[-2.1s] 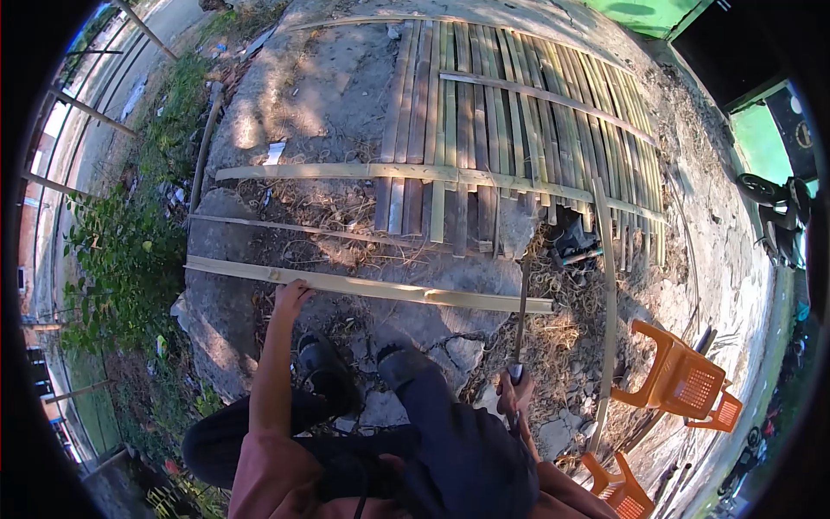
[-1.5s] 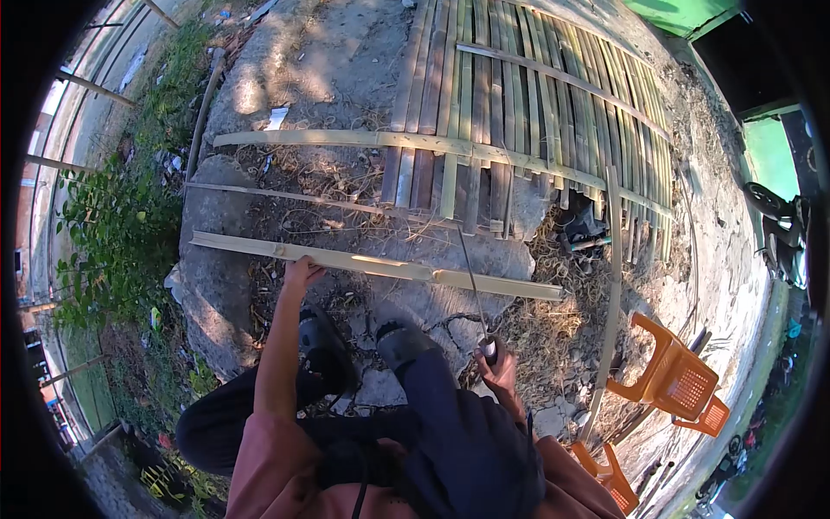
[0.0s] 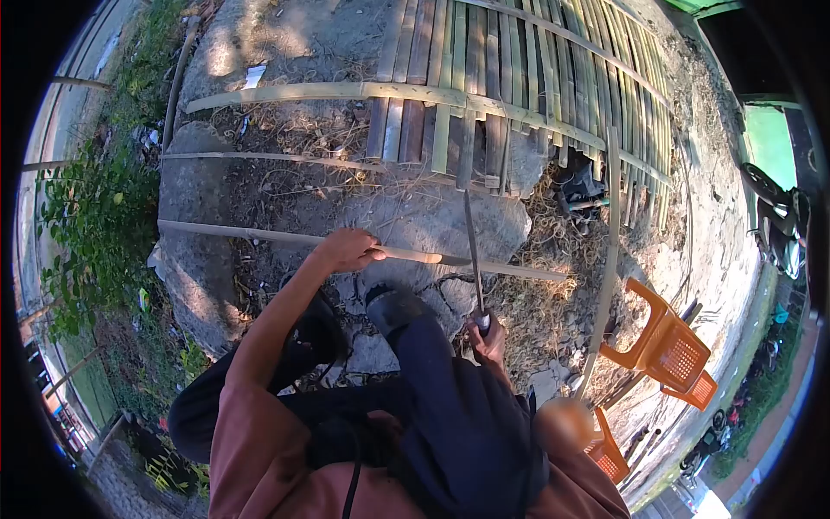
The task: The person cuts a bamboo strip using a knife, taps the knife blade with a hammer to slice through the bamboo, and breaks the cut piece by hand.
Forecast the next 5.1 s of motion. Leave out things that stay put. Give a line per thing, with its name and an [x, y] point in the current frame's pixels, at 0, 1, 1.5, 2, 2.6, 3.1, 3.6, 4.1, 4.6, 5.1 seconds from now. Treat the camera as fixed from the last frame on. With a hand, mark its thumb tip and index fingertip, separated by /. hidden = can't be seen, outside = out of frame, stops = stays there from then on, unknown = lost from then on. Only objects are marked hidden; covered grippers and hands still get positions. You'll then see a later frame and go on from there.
split bamboo strip: [363, 248] [397, 236] [398, 235] [394, 232] [399, 231] [393, 231] [403, 237] [435, 231] [446, 229] [458, 227]
long knife: [476, 266] [509, 270] [513, 268] [504, 264] [504, 264] [507, 265] [519, 271] [516, 258] [516, 254] [529, 249]
left hand: [384, 257]/[374, 244] [407, 242]/[409, 221] [402, 239]/[408, 220] [396, 236]/[398, 217] [411, 253]/[415, 229] [382, 239]/[392, 216] [414, 249]/[432, 229] [446, 243]/[464, 226] [446, 232]/[468, 216] [456, 229]/[477, 215]
right hand: [470, 317]/[479, 314] [498, 311]/[499, 313] [502, 307]/[496, 317] [494, 307]/[490, 317] [495, 304]/[487, 318] [497, 307]/[488, 318] [494, 317]/[497, 322] [495, 296]/[495, 302] [497, 291]/[495, 299] [510, 281]/[506, 290]

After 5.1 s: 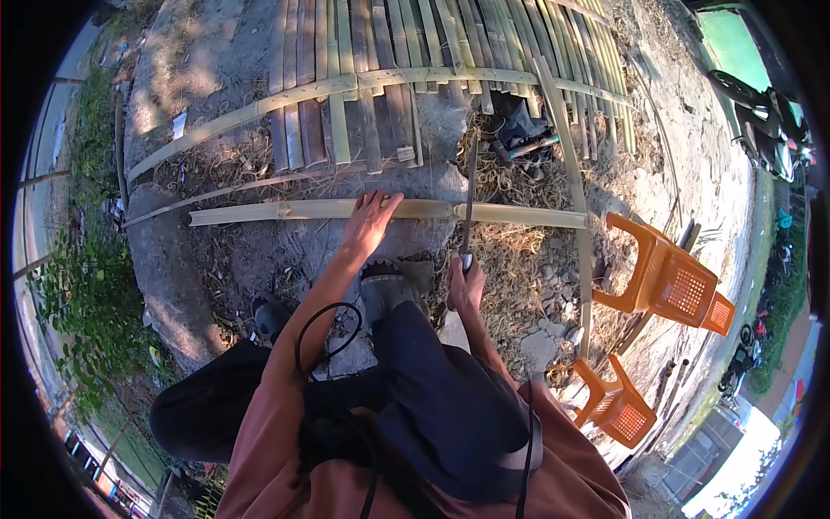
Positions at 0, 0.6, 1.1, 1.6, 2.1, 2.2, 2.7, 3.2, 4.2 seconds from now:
hammer with teal band: [532, 147] [532, 147] [532, 147] [532, 147] [528, 148] [528, 151] [527, 167] [532, 142] [489, 224]
left hand: [384, 213]/[400, 192] [446, 248]/[428, 228] [465, 269]/[459, 273] [448, 266]/[453, 273] [457, 267]/[453, 275] [458, 273]/[450, 275] [449, 276]/[443, 274] [460, 280]/[455, 274] [462, 277]/[457, 271]
right hand: [455, 251]/[457, 261] [455, 251]/[455, 261] [490, 245]/[488, 247] [537, 160]/[534, 141] [534, 153]/[532, 134] [533, 155]/[533, 139] [529, 169]/[538, 162] [523, 149]/[526, 155] [487, 240]/[493, 243]

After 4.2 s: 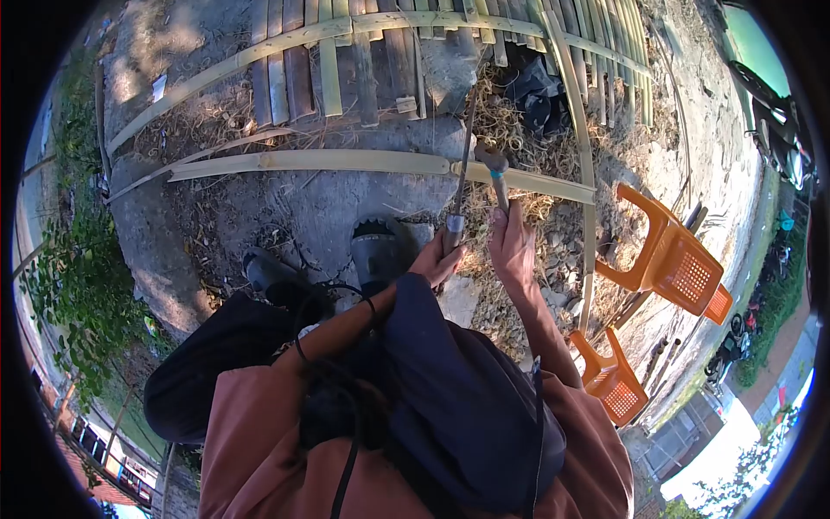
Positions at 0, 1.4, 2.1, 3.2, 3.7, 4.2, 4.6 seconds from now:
hammer with teal band: [499, 188] [498, 196] [480, 193] [498, 194] [488, 188] [519, 165] [541, 165]
right hand: [497, 207]/[503, 210] [496, 216]/[504, 211] [484, 211]/[491, 213] [489, 210]/[496, 214] [485, 211]/[493, 214] [507, 180]/[517, 189] [521, 181]/[533, 179]

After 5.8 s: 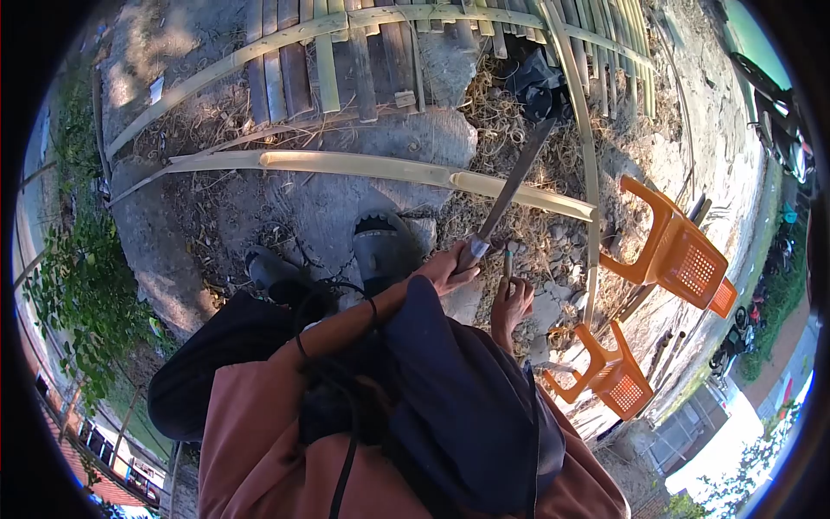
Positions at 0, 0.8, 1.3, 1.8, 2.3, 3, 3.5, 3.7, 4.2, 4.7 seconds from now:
split bamboo strip: [385, 167] [385, 167] [379, 169] [381, 184] [411, 184] [409, 172] [394, 166] [397, 170] [404, 170] [404, 171]
long knife: [507, 195] [526, 187] [519, 183] [525, 176] [494, 174] [494, 173] [507, 172] [502, 172] [478, 169] [473, 164]
left hand: [475, 269]/[468, 247] [404, 226]/[411, 216] [320, 172]/[321, 145] [320, 205]/[314, 184] [351, 202]/[353, 177] [327, 198]/[331, 175] [324, 191]/[324, 173] [333, 195]/[328, 174] [345, 192]/[344, 167] [360, 191]/[358, 164]
right hand: [507, 276]/[516, 277] [487, 249]/[490, 252] [486, 234]/[492, 235] [486, 229]/[494, 229] [479, 232]/[488, 230] [479, 233]/[487, 233] [482, 233]/[491, 232] [480, 235]/[488, 234] [469, 226]/[478, 223] [465, 228]/[472, 222]

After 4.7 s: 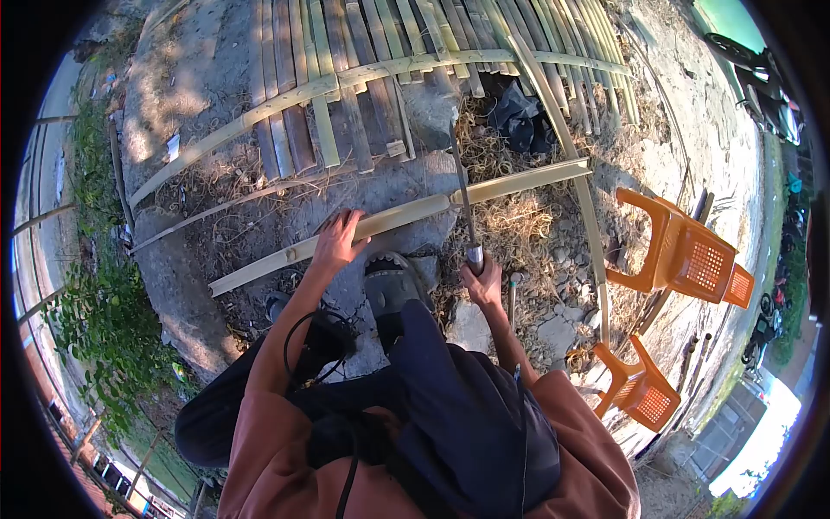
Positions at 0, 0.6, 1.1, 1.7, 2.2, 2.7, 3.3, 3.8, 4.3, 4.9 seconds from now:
long knife: [466, 201] [485, 199] [488, 203] [475, 196] [474, 195] [479, 203] stops
left hand: [366, 236]/[361, 211] [380, 227]/[377, 202] [384, 227]/[376, 204] [415, 214]/[404, 191] [435, 211]/[433, 186] [441, 207]/[443, 189] [444, 206]/[438, 186] [491, 253]/[477, 243] [485, 257]/[477, 263] [488, 253]/[471, 243]
right hand: [464, 261]/[472, 256] [475, 257]/[479, 254] [478, 263]/[481, 256] [474, 250]/[482, 243] [472, 254]/[481, 243] [472, 258]/[478, 253] [468, 257]/[476, 247] [464, 254]/[475, 246] [498, 279]/[509, 263] [504, 313]/[513, 310]

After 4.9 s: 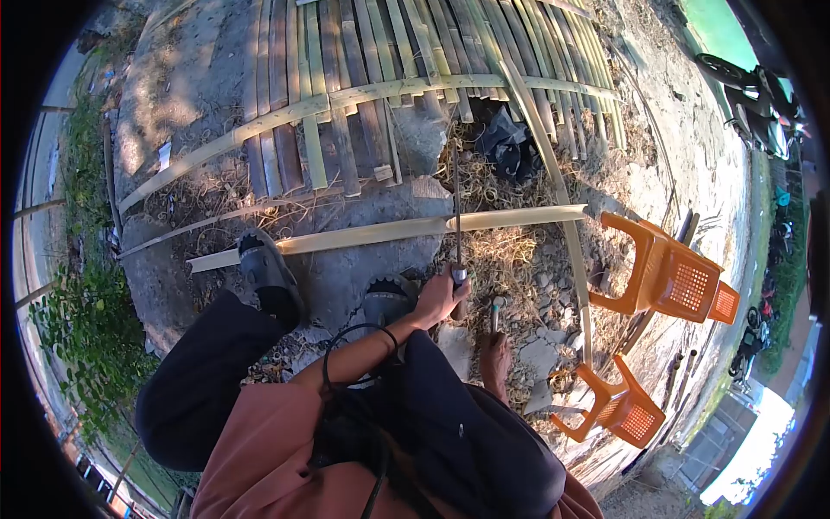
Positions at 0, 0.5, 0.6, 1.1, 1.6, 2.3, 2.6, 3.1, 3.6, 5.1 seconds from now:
hammer with teal band: [494, 324] [501, 266] [491, 253] [482, 248] [478, 250] [479, 251] [486, 237] [479, 235] [502, 225] [481, 238]
right hand: [486, 336]/[496, 334] [499, 280]/[498, 282] [492, 269]/[491, 269] [483, 261]/[486, 265] [479, 263]/[483, 266] [477, 267]/[483, 273] [482, 254]/[487, 261] [481, 251]/[488, 247] [490, 247]/[492, 254] [473, 259]/[477, 267]

